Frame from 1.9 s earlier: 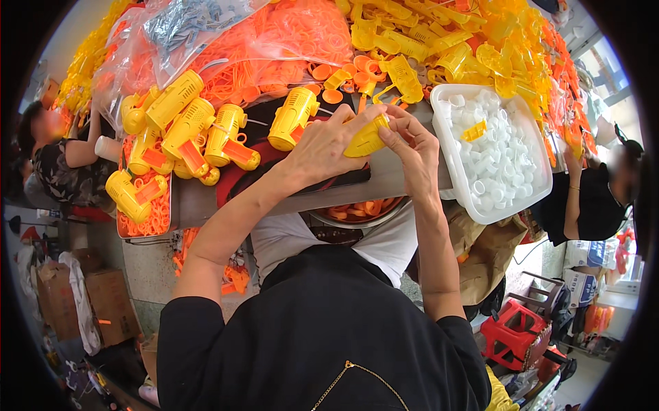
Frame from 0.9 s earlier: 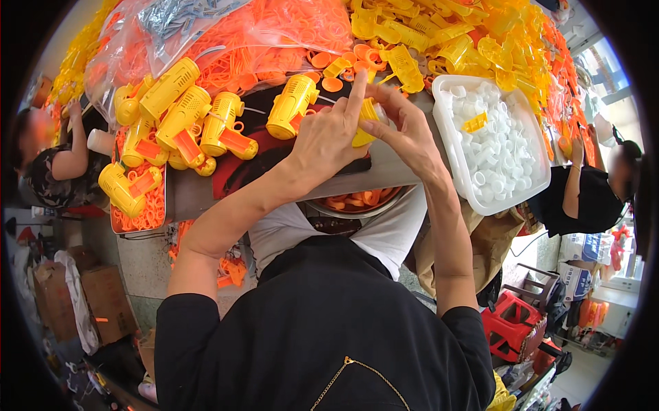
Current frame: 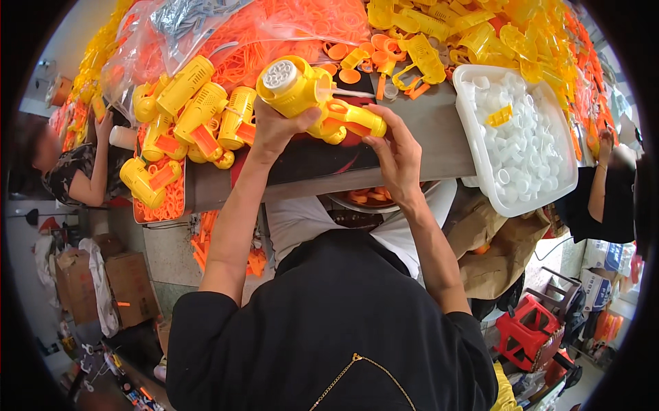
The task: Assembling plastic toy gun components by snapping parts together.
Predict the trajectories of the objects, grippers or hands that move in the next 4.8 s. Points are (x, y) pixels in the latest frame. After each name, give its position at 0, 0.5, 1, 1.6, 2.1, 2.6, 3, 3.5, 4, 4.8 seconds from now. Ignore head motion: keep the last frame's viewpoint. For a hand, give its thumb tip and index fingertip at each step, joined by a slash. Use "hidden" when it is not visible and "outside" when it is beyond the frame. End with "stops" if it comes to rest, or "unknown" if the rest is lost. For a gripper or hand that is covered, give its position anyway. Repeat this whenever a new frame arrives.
yellow toy gun with white nozzle: (314, 100) (298, 114) (295, 119) (325, 133) (368, 118) (377, 119) (377, 119) (380, 121) (359, 109) (368, 111)
left hand: (318, 109)/(306, 75) (300, 127)/(301, 83) (314, 140)/(300, 97) (322, 128)/(324, 96) (360, 118)/(364, 82) (369, 114)/(367, 88) (367, 113)/(365, 91) (378, 122)/(366, 65) (377, 124)/(363, 74) (382, 133)/(367, 80)
right hand: (369, 136)/(370, 109) (346, 159)/(354, 131) (309, 133)/(318, 101) (354, 101)/(331, 80) (380, 110)/(385, 79) (388, 109)/(392, 83) (388, 108)/(390, 82) (398, 111)/(393, 84) (385, 116)/(384, 87) (389, 116)/(387, 96)

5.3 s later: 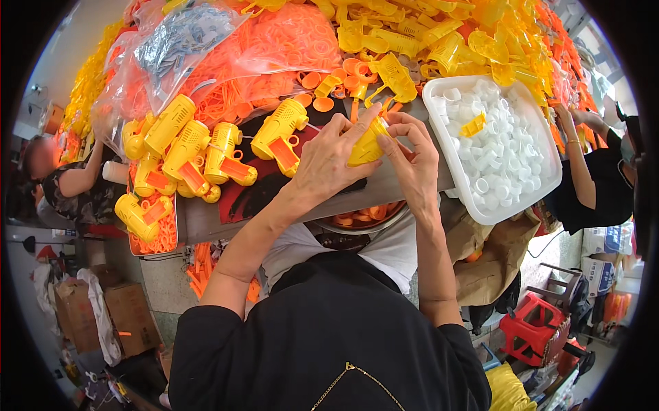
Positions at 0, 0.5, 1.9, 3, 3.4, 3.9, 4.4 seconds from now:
yellow toy gun with white nozzle: (367, 145) (368, 147) (301, 137) (244, 184) (265, 129) (287, 159) (299, 156)
orange nozzle ring: hidden hidden hidden (366, 54) (343, 157) (322, 134) (318, 143)
left hand: (373, 166)/(374, 108) (375, 167)/(378, 114) (296, 159)/(293, 108) (260, 193)/(239, 164) (283, 141)/(264, 112) (300, 181)/(281, 133) (312, 180)/(304, 133)
right hand: (381, 138)/(384, 134) (381, 141)/(386, 136) (352, 170)/(356, 142) (370, 66)/(373, 60) (363, 165)/(351, 158) (321, 155)/(317, 114) (320, 151)/(309, 121)

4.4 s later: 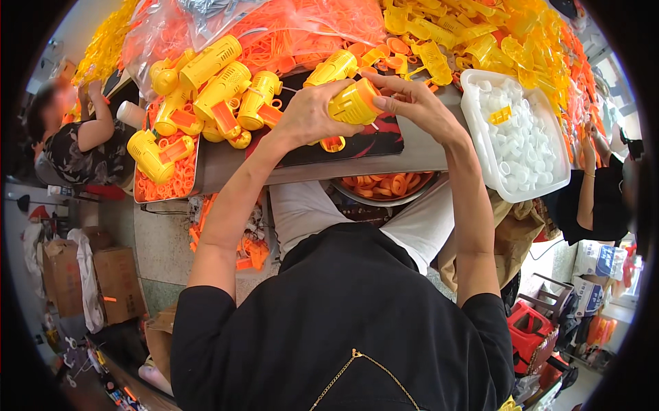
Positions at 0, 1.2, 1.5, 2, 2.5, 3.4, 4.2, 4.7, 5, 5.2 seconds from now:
yellow toy gun with white nozzle: (348, 107) (357, 141) (319, 105) (315, 108) (333, 69) (306, 85) (320, 121) (316, 116) (329, 119) (336, 117)
orange nozzle ring: (371, 97) (375, 147) (327, 77) (305, 68) (312, 36) (272, 59) hidden hidden hidden hidden
narrow orange sight piece: (396, 84) (396, 84) (395, 85) (395, 87) (386, 63) (314, 106) hidden hidden hidden hidden
left hand: (359, 131)/(355, 88) (355, 166)/(378, 128) (326, 110)/(323, 66) (301, 84)/(323, 86) (317, 47)/(318, 39) (297, 90)/(269, 63) (332, 138)/(312, 105) (328, 135)/(307, 101) (339, 140)/(319, 98) (351, 139)/(332, 100)
right hand: (375, 102)/(363, 77) (364, 101)/(349, 109) (392, 87)/(383, 73) (399, 93)/(395, 89) (383, 69)/(389, 59) (323, 124)/(335, 74) (394, 48)/(395, 42) (384, 61)/(381, 45) (360, 93)/(361, 57) (340, 138)/(335, 93)

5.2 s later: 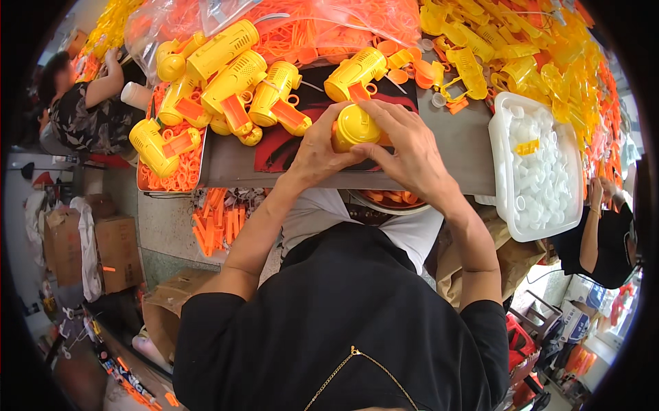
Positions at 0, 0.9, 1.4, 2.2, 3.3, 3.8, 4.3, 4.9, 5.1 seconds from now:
yellow toy gun with white nozzle: (357, 127) (347, 139) (343, 136) (365, 141) (326, 128) (330, 109) (362, 122) (374, 140) (367, 138)
orange nozzle ring: hidden hidden hidden hidden hidden hidden (343, 170) (345, 189) (345, 194)
large orange dome cap: hidden hidden (422, 60) (378, 130) (314, 115) (322, 98) (358, 95) (372, 119) (364, 112)
small orange end cap: hidden hidden hidden hidden (405, 73) (423, 96) (421, 119) (431, 147) (427, 137)
left hand: (369, 152)/(354, 106) (354, 167)/(345, 115) (355, 166)/(339, 115) (386, 160)/(377, 115) (335, 154)/(316, 88) (342, 130)/(315, 80) (373, 130)/(357, 85) (387, 152)/(369, 100) (380, 143)/(362, 103)
right hand: (358, 153)/(360, 103) (412, 125)/(409, 108) (413, 69)/(421, 58) (381, 154)/(378, 117) (409, 80)/(408, 73) (434, 97)/(418, 87) (432, 119)/(408, 101) (416, 101)/(390, 97) (421, 84)/(385, 84)

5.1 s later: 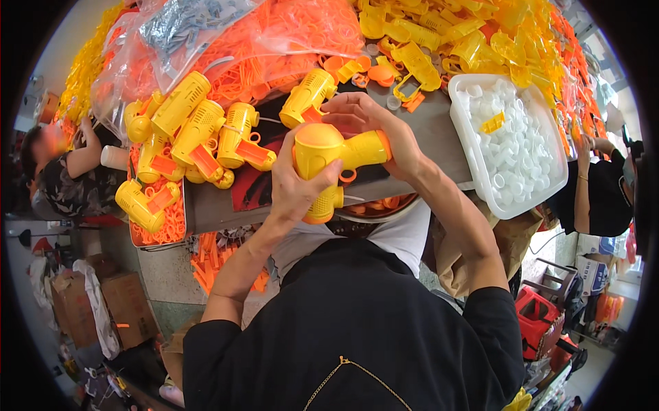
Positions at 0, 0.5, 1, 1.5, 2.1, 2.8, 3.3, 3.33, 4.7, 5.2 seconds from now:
yellow toy gun with white nozzle: (326, 161) (331, 159) (332, 132) (318, 131) (281, 174) (287, 172) (268, 144) (270, 139) (327, 144) (340, 154)
yellow toy gun with orange grip: (308, 99) (308, 99) (308, 99) (308, 99) (325, 114) (392, 104) stops
orange nozzle ring: (317, 219) (314, 166) (312, 115) (300, 113) (264, 141) (275, 139) (254, 109) (257, 106) (324, 122) (365, 146)
large orange dome cap: (318, 138) (328, 140) hidden hidden hidden hidden hidden hidden hidden (295, 156)
small orange end cap: (384, 146) (392, 158) (398, 170) (377, 176) (329, 205) (335, 205) (322, 176) (319, 174) (346, 210) (315, 205)
left hand: (339, 164)/(316, 129) (340, 161)/(321, 129) (351, 153)/(331, 106) (337, 152)/(321, 109) (277, 164)/(268, 145) (293, 164)/(282, 142) (278, 134)/(250, 110) (281, 134)/(249, 108) (343, 141)/(314, 112) (364, 172)/(360, 117)
right hand: (365, 97)/(333, 105) (362, 108)/(337, 129) (382, 171)/(384, 148) (370, 178)/(370, 155) (343, 159)/(336, 132) (312, 50)/(315, 46) (325, 114)/(325, 107) (326, 118)/(326, 107) (343, 142)/(335, 127) (388, 154)/(396, 132)

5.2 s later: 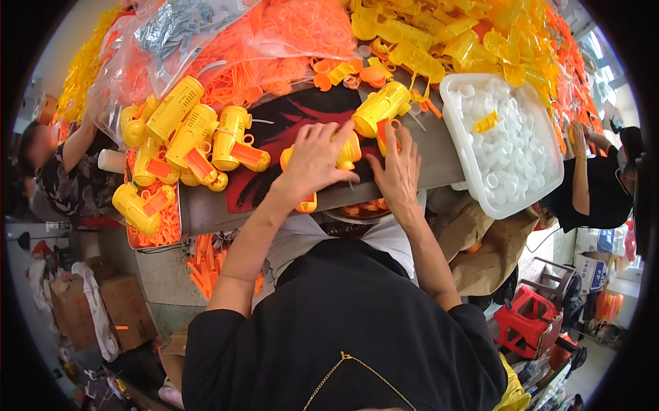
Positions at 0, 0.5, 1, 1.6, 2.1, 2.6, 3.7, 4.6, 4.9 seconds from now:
yellow toy gun with white nozzle: (329, 156) (323, 156) (316, 154) (314, 159) (298, 179) (314, 157) (320, 154) (327, 151) (327, 151)
yellow toy gun with orange grip: (382, 110) (353, 72) (357, 17) (195, 45) (133, 84) stops
narrow orange sight piece: hidden (316, 139) (311, 137) (311, 141) (310, 140) (310, 139) (314, 135) (331, 129) (331, 129)
orange plastic loop clips: hidden hidden hidden hidden hidden hidden (295, 104) (316, 108) (323, 110)
left hand: (353, 174)/(348, 119) (320, 170)/(303, 140) (317, 168)/(305, 143) (325, 171)/(310, 145) (323, 171)/(308, 147) (323, 170)/(308, 145) (323, 164)/(307, 139) (307, 109)/(303, 102) (309, 107)/(304, 99)
right hand: (378, 155)/(385, 133) (376, 113)/(376, 95) (368, 30)/(372, 20) (253, 67)/(243, 47) (153, 88)/(146, 75) (268, 74)/(266, 70) (295, 106)/(306, 106) (388, 132)/(389, 121) (390, 127)/(390, 112)

